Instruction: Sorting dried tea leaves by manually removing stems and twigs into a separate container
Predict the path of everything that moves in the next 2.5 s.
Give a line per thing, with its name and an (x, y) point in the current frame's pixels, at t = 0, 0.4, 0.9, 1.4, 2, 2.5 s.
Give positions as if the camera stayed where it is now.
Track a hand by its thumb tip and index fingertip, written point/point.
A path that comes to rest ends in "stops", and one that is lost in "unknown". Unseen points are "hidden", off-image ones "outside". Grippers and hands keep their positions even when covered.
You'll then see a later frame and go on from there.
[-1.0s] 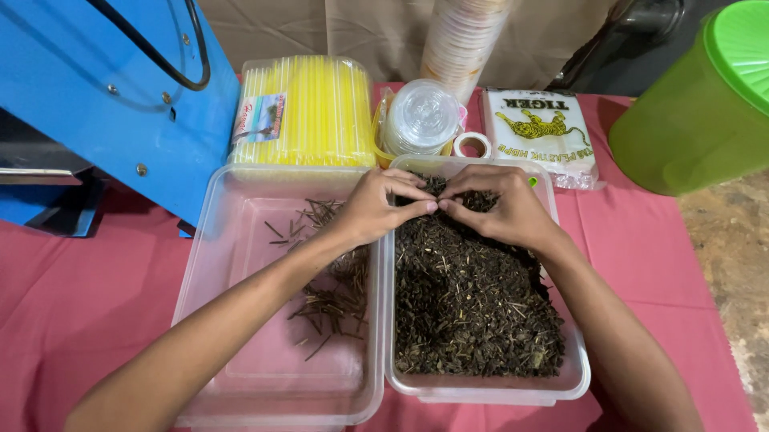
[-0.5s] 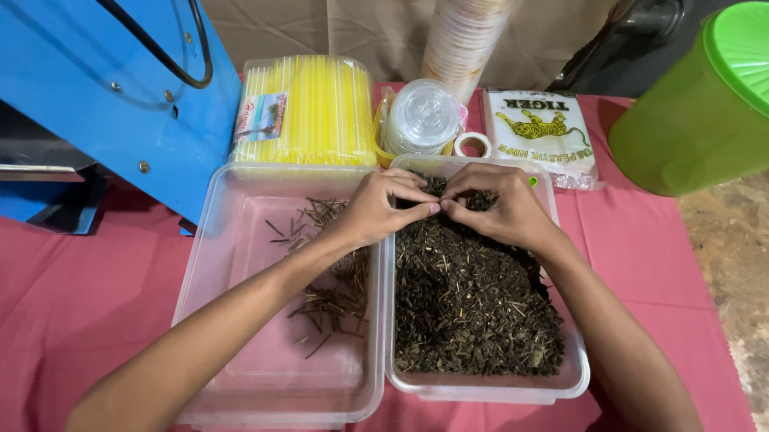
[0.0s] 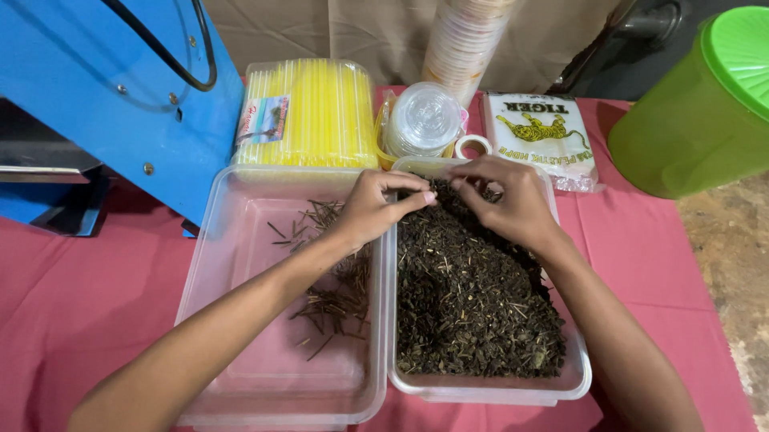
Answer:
right hand: (455, 187)/(447, 174) (442, 212)/(424, 203) (444, 208)/(437, 202) (448, 207)/(446, 201) (447, 209)/(441, 199) (442, 211)/(438, 200)

